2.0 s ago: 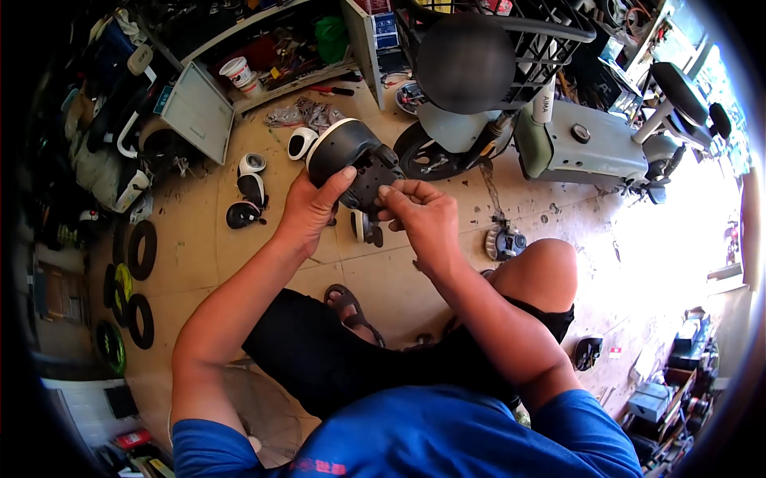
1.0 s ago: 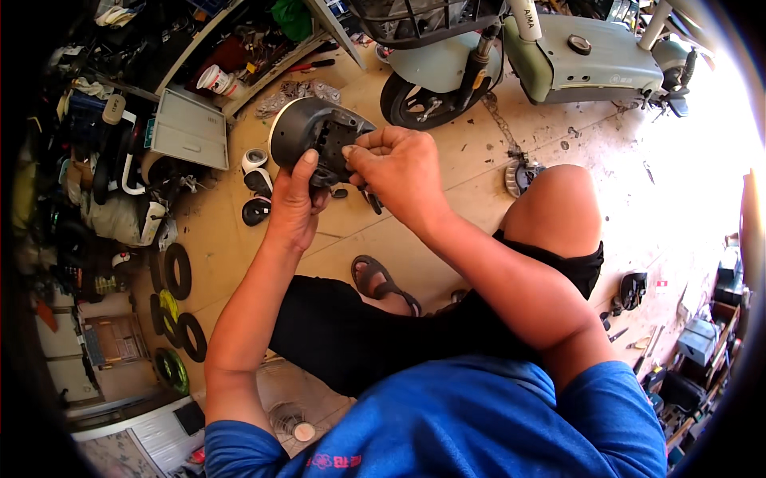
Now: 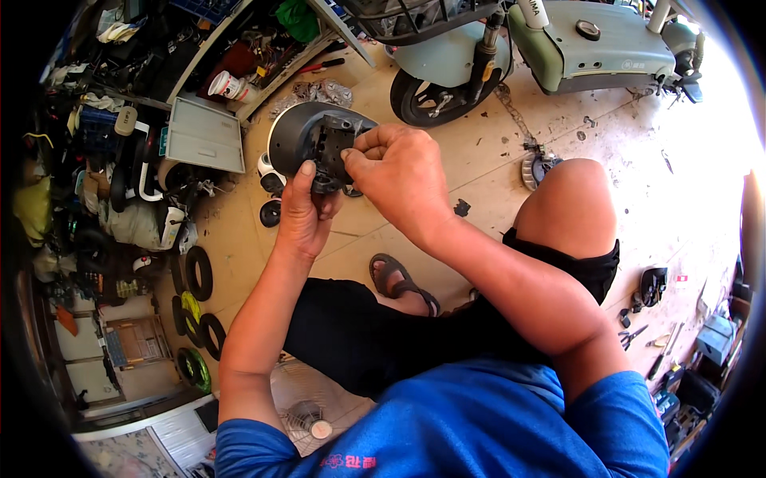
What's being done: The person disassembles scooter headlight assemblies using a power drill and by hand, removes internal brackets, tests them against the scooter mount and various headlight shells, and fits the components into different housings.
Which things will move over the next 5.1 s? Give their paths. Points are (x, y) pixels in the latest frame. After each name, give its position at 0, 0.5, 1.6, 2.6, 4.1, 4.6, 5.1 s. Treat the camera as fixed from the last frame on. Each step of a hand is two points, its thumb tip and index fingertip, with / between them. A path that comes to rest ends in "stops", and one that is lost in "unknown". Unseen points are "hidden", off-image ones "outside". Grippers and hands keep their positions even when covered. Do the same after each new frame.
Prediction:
black headlight housing with white rim: (316, 143) (332, 142) (375, 135) (351, 96) (350, 116) (356, 121) (369, 108)
left hand: (307, 158)/(332, 160) (333, 161)/(335, 156) (372, 146)/(383, 130) (325, 100)/(362, 90) (379, 154)/(340, 109) (381, 157)/(323, 114) (392, 151)/(328, 113)
right hand: (354, 153)/(363, 153) (367, 154)/(375, 156) (389, 134)/(385, 132) (395, 132)/(401, 135) (386, 148)/(389, 123) (387, 148)/(389, 128) (398, 143)/(397, 133)

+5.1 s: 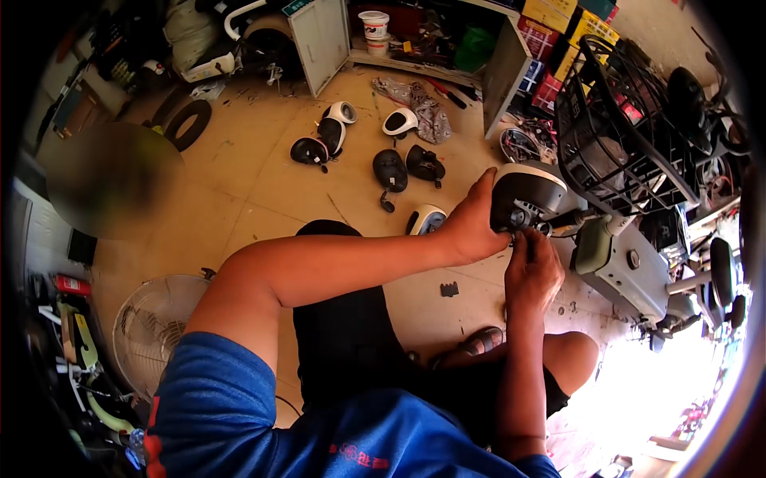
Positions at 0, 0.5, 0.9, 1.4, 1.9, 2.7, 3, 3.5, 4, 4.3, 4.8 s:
black headlight housing with white rim: (527, 198) (519, 198) (517, 209) (509, 213) (517, 218) (518, 210) (520, 210) (520, 207) (516, 204) (526, 208) (393, 148)
left hand: (508, 234)/(495, 166) (503, 237)/(484, 171) (496, 240)/(484, 177) (490, 242)/(484, 174) (486, 239)/(493, 175) (484, 236)/(495, 170) (483, 235)/(501, 171) (483, 235)/(498, 169) (485, 233)/(494, 166) (485, 234)/(504, 163) (381, 182)/(390, 132)
right hand: (523, 237)/(527, 231) (515, 237)/(519, 233) (511, 242)/(516, 243) (503, 256)/(506, 251) (502, 248)/(504, 255) (504, 246)/(507, 240) (506, 243)/(502, 242) (506, 240)/(504, 235) (505, 239)/(505, 239) (511, 236)/(507, 239) (490, 234)/(482, 244)

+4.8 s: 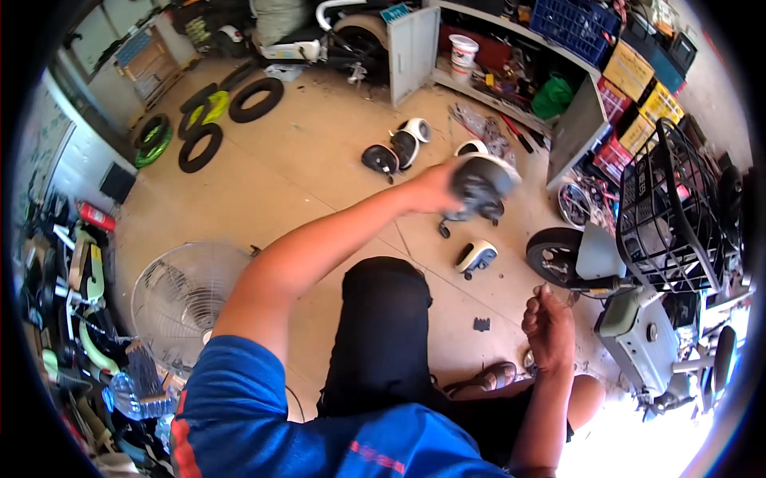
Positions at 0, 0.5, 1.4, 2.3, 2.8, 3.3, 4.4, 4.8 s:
black headlight housing with white rim: (481, 185) (378, 228) (364, 223) hidden hidden hidden hidden hidden
white and black headlight housing with keys: (405, 148) (405, 148) (417, 145) (549, 164) (604, 263) (588, 262) (570, 249) (569, 248)
gray perforated bracket plate: hidden hidden hidden hidden hidden (586, 270) (566, 255) (564, 253)
left hand: (460, 213)/(478, 168) (375, 241)/(369, 228) (411, 142)/(412, 139) (496, 125)/(534, 120) (592, 267)/(605, 254) (584, 227)/(581, 253) (563, 200)/(579, 235) (562, 198)/(576, 232)
right hand: (548, 286)/(538, 293) (522, 307)/(517, 312) (508, 311)/(505, 316) (533, 263)/(538, 236) (613, 286)/(589, 250) (616, 296)/(584, 259) (585, 287)/(559, 286) (578, 290)/(565, 289)

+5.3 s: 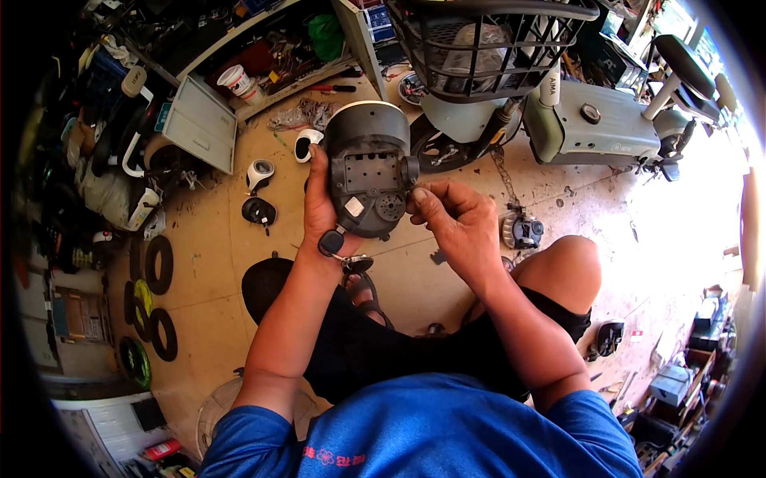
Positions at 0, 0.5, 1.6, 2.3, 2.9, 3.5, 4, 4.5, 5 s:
white and black headlight housing with keys: (369, 167) (380, 171) (376, 178) (353, 164) (309, 117) (370, 115) (304, 129) (274, 140) (290, 134)
black and red cordless drill: hidden hidden hidden hidden (551, 291) (546, 271) (655, 244) (507, 214) (481, 216)
gray perforated bracket plate: (370, 172) (373, 178) (369, 184) (357, 166) (305, 117) (370, 119) (307, 135) (282, 146) (302, 142)
left hand: (308, 146)/(380, 145) (332, 149)/(390, 153) (324, 155)/(378, 156) (297, 147)/(361, 137) (282, 127)/(325, 98) (316, 111)/(391, 98) (239, 148)/(320, 102) (217, 163)/(271, 118) (230, 153)/(285, 112)
right hand: (419, 193)/(416, 194) (389, 222)/(397, 176) (394, 226)/(388, 196) (497, 172)/(502, 151) (568, 338)/(577, 342) (553, 303)/(558, 296) (639, 251)/(633, 244) (476, 258)/(488, 213) (453, 258)/(457, 222)

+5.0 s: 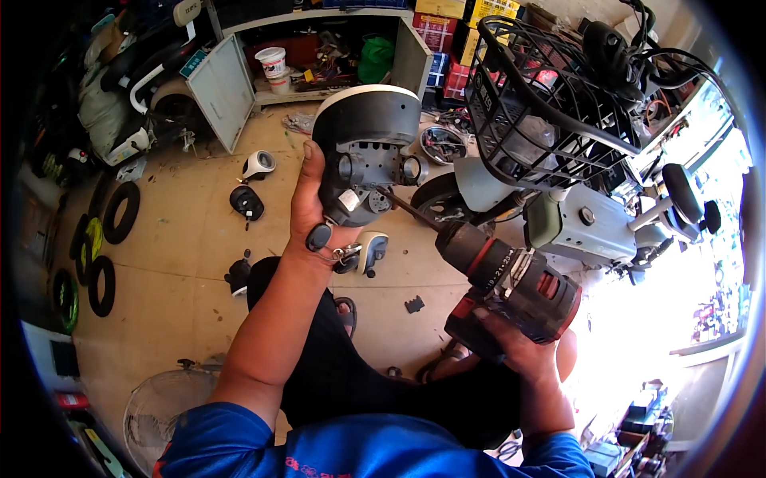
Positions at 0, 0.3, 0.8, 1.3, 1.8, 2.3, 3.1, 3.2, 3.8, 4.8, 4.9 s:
white and black headlight housing with keys: (365, 152) (378, 154) (395, 169) (396, 174) (394, 174) (393, 167) (355, 146) (351, 145) (319, 146) (399, 173) (402, 179)
black and red cordless drill: (512, 287) (517, 287) (522, 292) (514, 301) (515, 300) (521, 295) (525, 286) (524, 284) (402, 314) (402, 336) (402, 336)
gray perforated bracket plate: (373, 165) (386, 167) (399, 184) (397, 193) (397, 190) (396, 178) (354, 147) (350, 146) (321, 140) (400, 185) (403, 191)
left hand: (298, 142)/(362, 126) (311, 143)/(373, 128) (356, 159)/(386, 139) (357, 162)/(390, 149) (351, 157)/(389, 145) (350, 147)/(391, 140) (300, 138)/(386, 134) (297, 138)/(381, 132) (259, 138)/(344, 123) (332, 152)/(398, 148) (348, 156)/(404, 157)
right hand: (479, 316)/(490, 287) (479, 319)/(500, 289) (484, 329)/(502, 297) (486, 337)/(506, 292) (487, 336)/(506, 293) (492, 328)/(510, 288) (502, 304)/(514, 277) (501, 302)/(514, 277) (389, 331)/(407, 308) (429, 218)/(435, 197) (433, 221)/(440, 197)

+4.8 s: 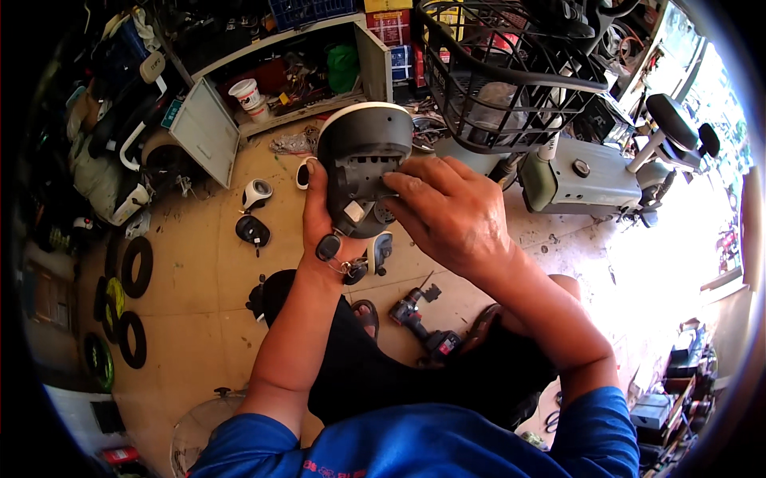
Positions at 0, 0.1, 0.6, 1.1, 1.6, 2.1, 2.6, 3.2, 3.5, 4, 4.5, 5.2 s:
white and black headlight housing with keys: (364, 167) (370, 172) (392, 188) (400, 197) (389, 191) (333, 144) (377, 169) (362, 169) (352, 160) (347, 157) (319, 148) (293, 264)
gray perforated bracket plate: (367, 178) (373, 183) (397, 195) (405, 199) (396, 196) (411, 199) (423, 201) (435, 187) (436, 182) (435, 185) (440, 186) (446, 185)
left hand: (302, 163)/(362, 145) (318, 163)/(372, 152) (349, 167)/(391, 167) (370, 172)/(407, 184) (361, 168)/(395, 177) (370, 168)/(345, 138) (367, 161)/(374, 158) (324, 159)/(366, 161) (310, 158)/(363, 148) (302, 156)/(361, 148) (275, 159)/(322, 143) (283, 264)/(296, 267)
right hand: (399, 201)/(397, 180) (405, 204)/(404, 179) (416, 213)/(425, 208) (422, 218)/(427, 213) (437, 196)/(445, 167) (485, 177)/(450, 191) (455, 189)/(427, 193) (455, 192)/(440, 193) (462, 186)/(449, 187) (463, 188)/(449, 179) (455, 193)/(457, 168) (462, 199)/(456, 191)

